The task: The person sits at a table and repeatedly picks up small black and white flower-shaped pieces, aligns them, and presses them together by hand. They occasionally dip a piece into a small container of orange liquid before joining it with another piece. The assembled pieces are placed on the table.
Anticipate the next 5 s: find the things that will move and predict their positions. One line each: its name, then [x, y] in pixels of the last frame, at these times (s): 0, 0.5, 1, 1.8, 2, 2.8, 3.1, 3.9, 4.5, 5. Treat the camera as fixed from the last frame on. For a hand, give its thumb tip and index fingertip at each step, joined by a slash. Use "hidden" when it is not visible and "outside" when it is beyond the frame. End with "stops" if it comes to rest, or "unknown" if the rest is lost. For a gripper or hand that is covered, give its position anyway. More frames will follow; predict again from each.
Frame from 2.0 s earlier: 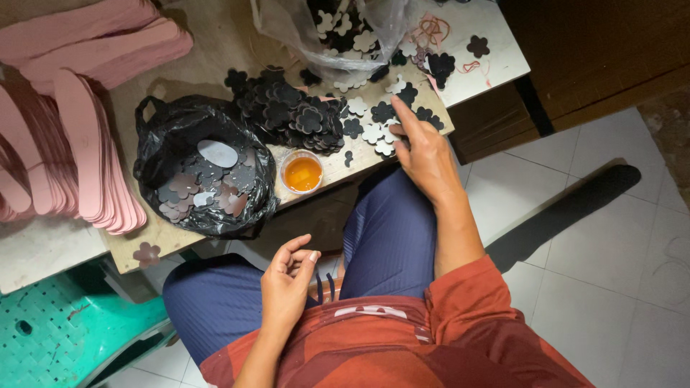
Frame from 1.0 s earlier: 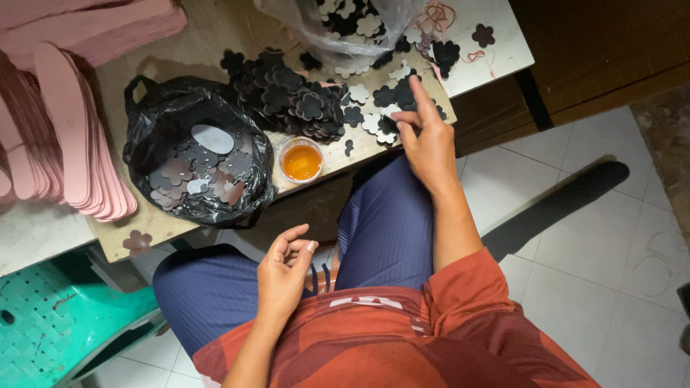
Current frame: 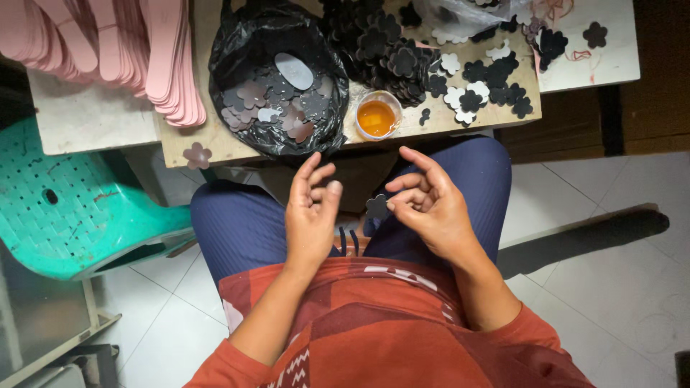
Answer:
small black-and-white flower cutout: [377, 206] [367, 195] [350, 195] [346, 187] [344, 186] [350, 188] [347, 190] [342, 192] [351, 176] [351, 171]
left hand: [338, 190]/[328, 163] [352, 191]/[363, 190] [345, 194]/[338, 173] [337, 189]/[333, 168] [337, 188]/[332, 168] [336, 188]/[335, 164] [336, 188]/[334, 164] [327, 189]/[324, 165] [316, 161]/[316, 164] [228, 87]/[221, 76]
right hand: [393, 204]/[405, 150] [377, 204]/[384, 160] [368, 144]/[384, 110] [367, 143]/[390, 123] [366, 148]/[392, 131] [367, 203]/[352, 189] [362, 204]/[347, 189] [392, 189]/[381, 168] [370, 180]/[372, 150] [370, 176]/[372, 143]

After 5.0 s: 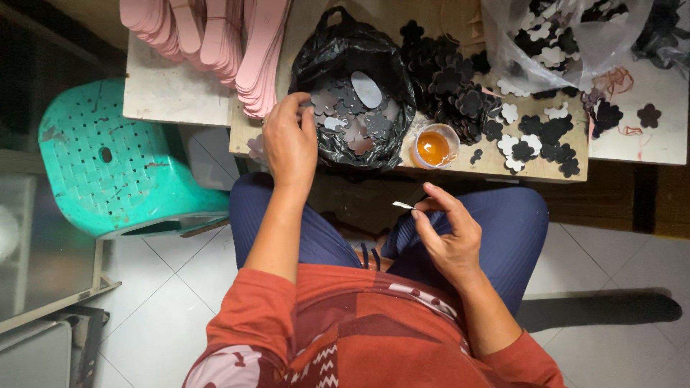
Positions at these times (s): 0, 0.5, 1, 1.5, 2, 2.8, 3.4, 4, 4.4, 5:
small black-and-white flower cutout: [403, 205] [400, 207] [400, 209] [400, 210] [399, 210] [400, 217] [396, 228] [385, 238] stops
larger dark brown flower cutout: hidden hidden hidden [343, 136] [327, 131] [379, 228] [379, 227] [381, 238] stops
left hand: [312, 108]/[309, 98] [357, 145]/[348, 122] [324, 120]/[296, 84] [347, 148]/[329, 125] [337, 126]/[333, 120] [375, 226]/[374, 219] [369, 224]/[384, 214] [367, 233]/[384, 225] [361, 229]/[382, 221] [381, 241]/[381, 215]
right hand: [417, 213]/[429, 185] [415, 214]/[426, 186] [414, 216]/[424, 188] [414, 217]/[425, 189] [414, 218]/[423, 189] [415, 226]/[427, 193] [413, 231]/[418, 197] [402, 238]/[406, 202] stops

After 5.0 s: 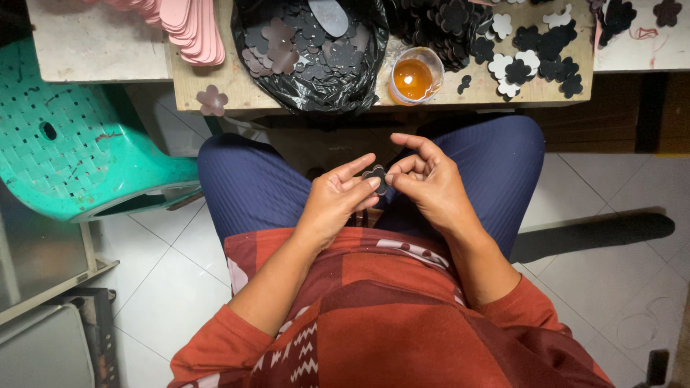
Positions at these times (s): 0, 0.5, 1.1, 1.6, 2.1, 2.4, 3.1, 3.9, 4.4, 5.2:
small black-and-white flower cutout: [375, 179] [371, 177] [374, 175] [373, 177] [371, 180] [363, 173] [394, 107] [389, 16] stops
larger dark brown flower cutout: [374, 179] [370, 177] [373, 176] [372, 178] [370, 181] [361, 174] [394, 109] [389, 17] stops
small black-and-white flower cutout: hidden hidden hidden hidden hidden hidden hidden hidden [517, 75] [498, 63]
left hand: [374, 181]/[372, 156] [369, 178]/[367, 152] [371, 178]/[361, 146] [374, 184]/[365, 150] [369, 180]/[359, 148] [368, 181]/[359, 146] [363, 175]/[354, 142] [331, 180]/[330, 159] [324, 192]/[325, 171] [321, 199]/[322, 177]
right hand: [391, 176]/[394, 138] [400, 168]/[406, 129] [386, 179]/[394, 134] [384, 180]/[393, 133] [425, 143]/[442, 109] [373, 173]/[383, 128] [410, 108]/[435, 64] [561, 64]/[624, 34] [496, 71]/[568, 22] [500, 76]/[575, 29]

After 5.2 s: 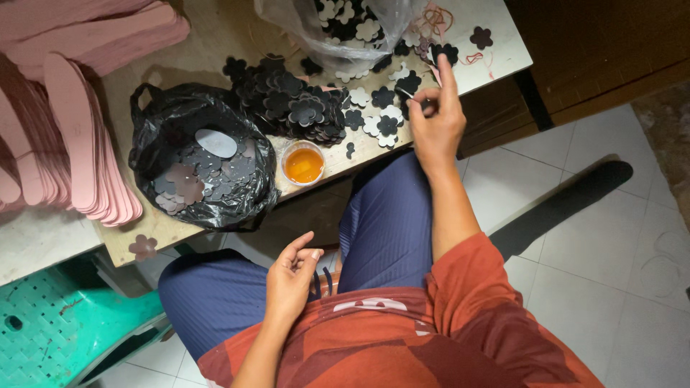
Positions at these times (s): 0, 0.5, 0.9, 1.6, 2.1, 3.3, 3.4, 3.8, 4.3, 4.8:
small black-and-white flower cutout: [406, 95] [348, 230] [318, 249] [321, 252] [315, 248] [298, 245] [295, 244] [282, 240] [288, 234] [290, 239]
left hand: [317, 253]/[312, 234] [343, 247]/[338, 219] [289, 236]/[286, 227] [291, 241]/[312, 239] [288, 242]/[310, 242] [292, 247]/[289, 228] [289, 246]/[287, 227] [276, 246]/[269, 226] [283, 240]/[272, 212] [284, 244]/[269, 214]
right hand: [414, 102]/[446, 54] [361, 235]/[375, 242] [338, 253]/[349, 198] [333, 252]/[332, 196] [328, 251]/[334, 189] [307, 185]/[319, 156] [308, 190]/[321, 161] [312, 199]/[322, 173] [311, 250]/[290, 244] [310, 250]/[285, 242]

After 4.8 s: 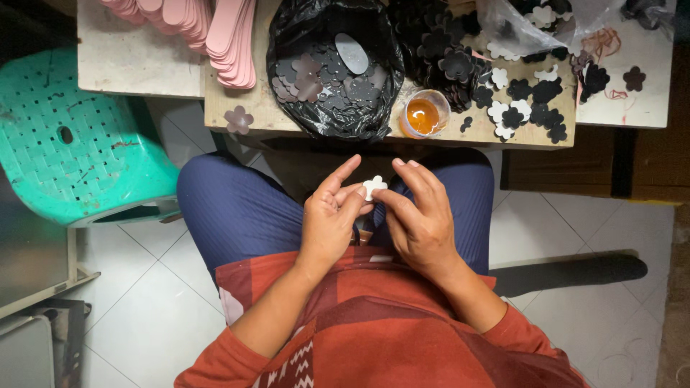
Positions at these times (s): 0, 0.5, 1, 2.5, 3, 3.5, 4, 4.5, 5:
larger dark brown flower cutout: hidden hidden hidden hidden hidden hidden [299, 78] [281, 79] [282, 75]
left hand: [363, 190]/[359, 158] [360, 189]/[351, 158] [362, 195]/[353, 163] [336, 70]/[336, 49] [281, 74]/[273, 76] [302, 70]/[297, 64] [289, 70]/[290, 71] [299, 73]/[290, 57] [295, 61]/[287, 63]
right hand: [389, 206]/[379, 189] [411, 216]/[395, 205] [392, 204]/[400, 185] [380, 202]/[393, 174] [378, 201]/[389, 172] stops

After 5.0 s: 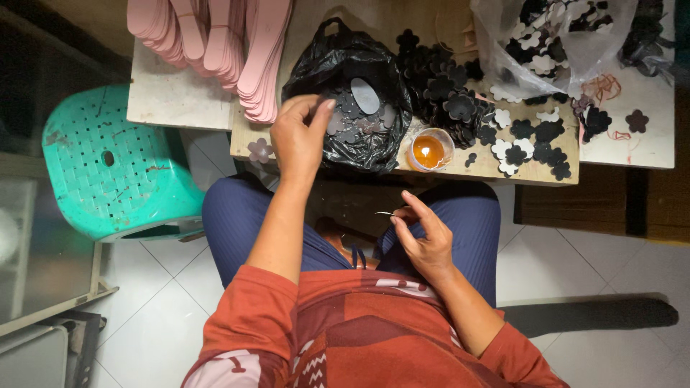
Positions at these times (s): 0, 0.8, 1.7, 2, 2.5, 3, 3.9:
small black-and-white flower cutout: [385, 213] [381, 215] [400, 222] [395, 234] [388, 253] [382, 257] [377, 255]
larger dark brown flower cutout: [318, 113] [323, 120] [373, 221] [373, 244] [379, 249] [378, 257] [375, 256]
left hand: [330, 102]/[323, 103] [332, 111]/[330, 107] [367, 205]/[381, 196] [367, 233]/[376, 215] [365, 234]/[380, 219] [361, 233]/[378, 223] [375, 257]/[376, 225]
right hand: [396, 219]/[406, 192] [391, 219]/[402, 194] [414, 228]/[431, 190] [410, 237]/[426, 195] [405, 253]/[415, 206] [400, 257]/[410, 209] [391, 255]/[407, 208]

